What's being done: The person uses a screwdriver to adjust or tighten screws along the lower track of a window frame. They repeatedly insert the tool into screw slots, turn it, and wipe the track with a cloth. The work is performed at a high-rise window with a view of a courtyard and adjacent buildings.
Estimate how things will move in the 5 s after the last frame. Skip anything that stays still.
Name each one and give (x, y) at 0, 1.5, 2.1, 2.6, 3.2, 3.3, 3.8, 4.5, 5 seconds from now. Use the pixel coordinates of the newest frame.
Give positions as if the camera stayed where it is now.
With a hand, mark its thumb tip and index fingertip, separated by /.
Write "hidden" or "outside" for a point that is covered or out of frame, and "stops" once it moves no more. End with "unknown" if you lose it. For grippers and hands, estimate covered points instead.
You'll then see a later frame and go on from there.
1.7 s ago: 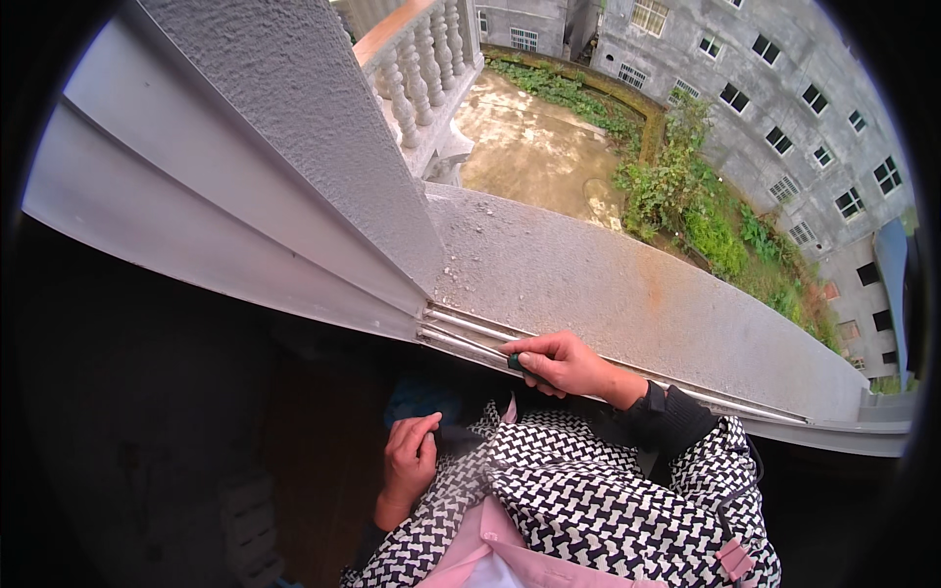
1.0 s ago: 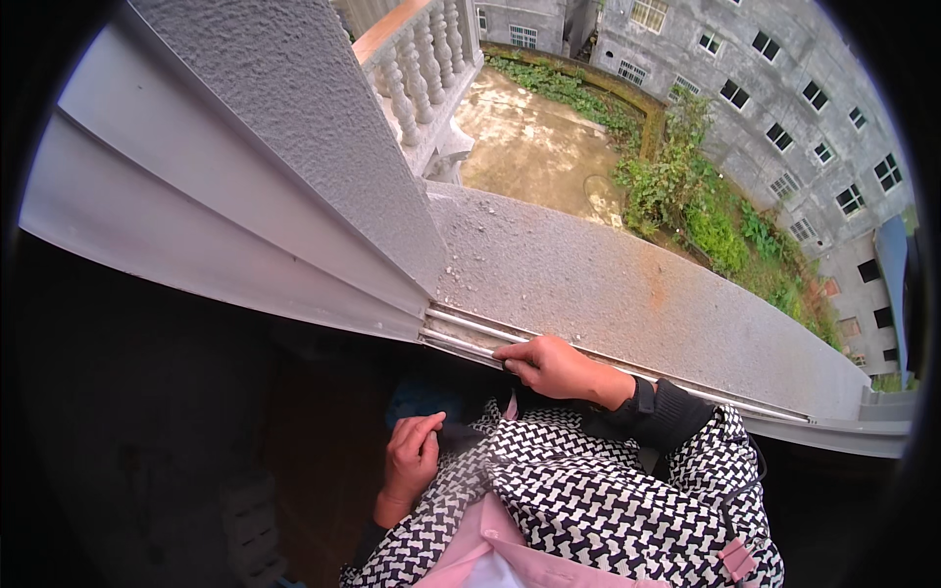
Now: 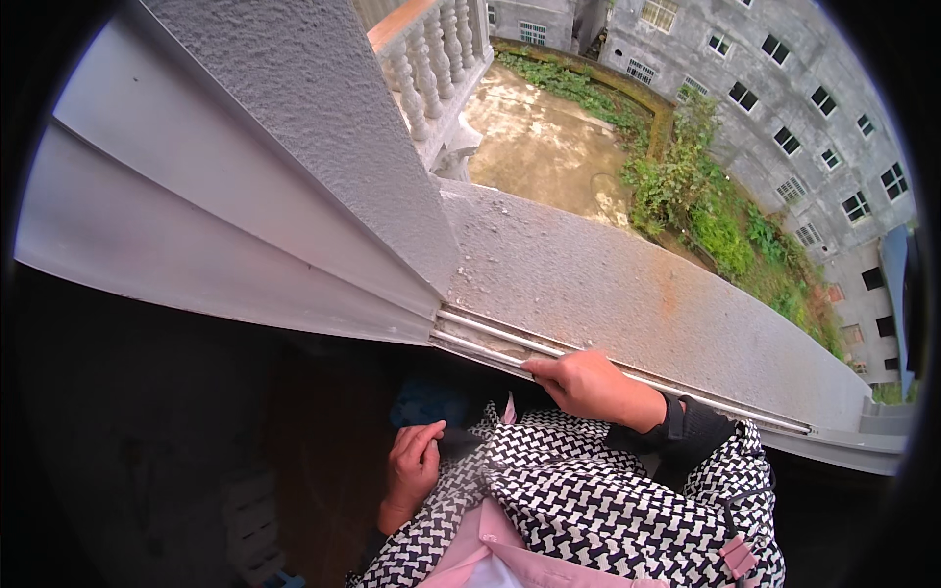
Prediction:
green-handled screwdriver: (520, 363) (524, 366) (528, 369) (531, 336) (505, 342) (507, 343) (495, 398) (508, 331) (481, 317)
right hand: (540, 384)/(525, 373) (542, 385)/(529, 373) (553, 386)/(535, 376) (550, 333)/(528, 328) (521, 358)/(509, 347) (519, 353)/(506, 339) (524, 406)/(503, 397) (522, 340)/(519, 338) (499, 334)/(480, 322)

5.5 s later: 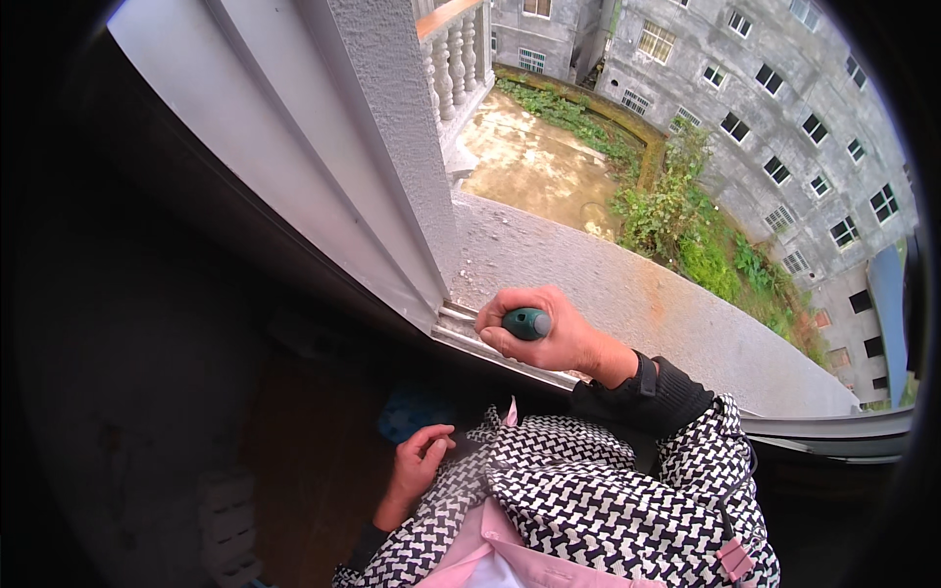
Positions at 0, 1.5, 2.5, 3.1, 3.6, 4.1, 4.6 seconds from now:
green-handled screwdriver: (515, 323) (528, 348) (456, 432) (448, 444) stops
left hand: (443, 442)/(450, 428) (443, 442)/(449, 430) (452, 436)/(449, 436) (440, 455)/(440, 456) stops
right hand: (482, 335)/(494, 332) (494, 351)/(502, 351) (508, 368)/(483, 346) (487, 338)/(481, 335) (491, 340)/(476, 336) (495, 350)/(499, 342) (524, 262)/(522, 260)

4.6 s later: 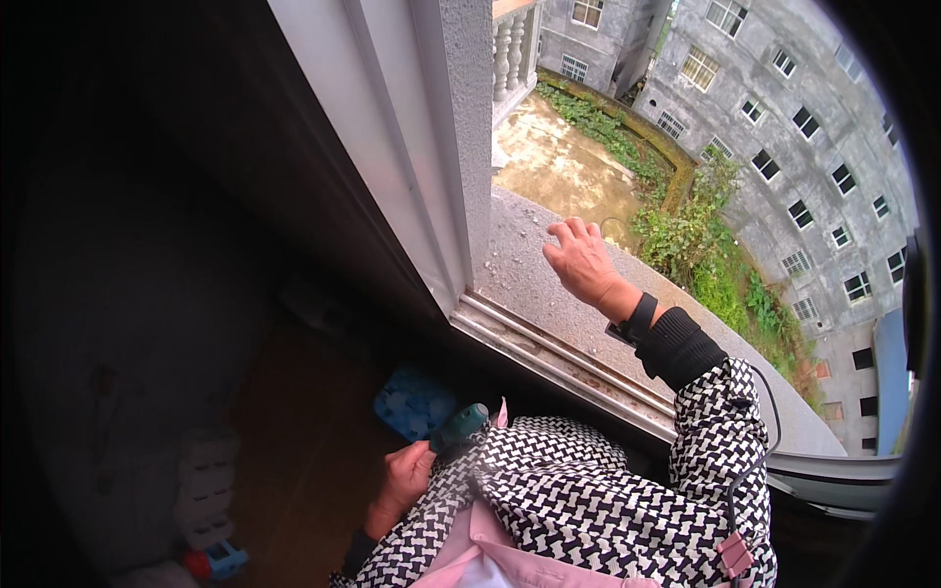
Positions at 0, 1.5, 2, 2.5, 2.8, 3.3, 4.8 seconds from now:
green-handled screwdriver: (443, 440) (449, 435) (492, 405) (597, 410) (552, 390) (563, 385) (509, 358)
left hand: (432, 449)/(432, 446) (437, 446)/(437, 442) (487, 416)/(488, 407) (469, 353)/(473, 337) (459, 353)/(469, 338) (454, 353)/(469, 340) (420, 398)/(435, 385)
right hand: (546, 265)/(544, 264) (493, 342)/(484, 339) (523, 429)/(501, 400) (619, 430)/(617, 411) (571, 405)/(569, 394) (578, 400)/(574, 381) (529, 384)/(518, 356)

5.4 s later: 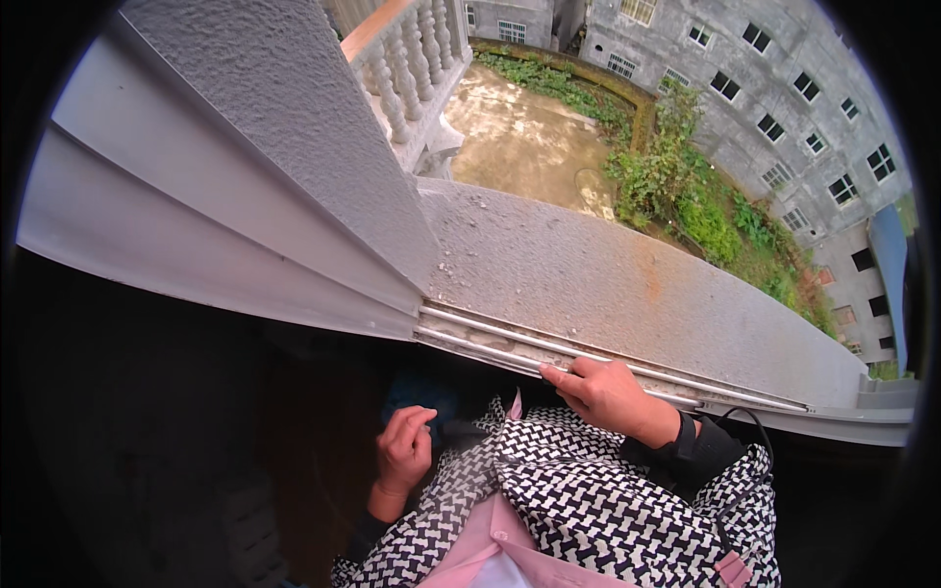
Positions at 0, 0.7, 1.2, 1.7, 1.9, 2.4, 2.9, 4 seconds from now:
green-handled screwdriver: (538, 369) (539, 356) (501, 354) (534, 369) (505, 360) (546, 350) (592, 362) (603, 357)
right hand: (559, 394)/(539, 368) (564, 377)/(548, 347) (528, 372)/(507, 352) (561, 387)/(539, 368) (534, 383)/(513, 363) (572, 366)/(554, 342) (627, 382)/(604, 366) (624, 375)/(607, 357)

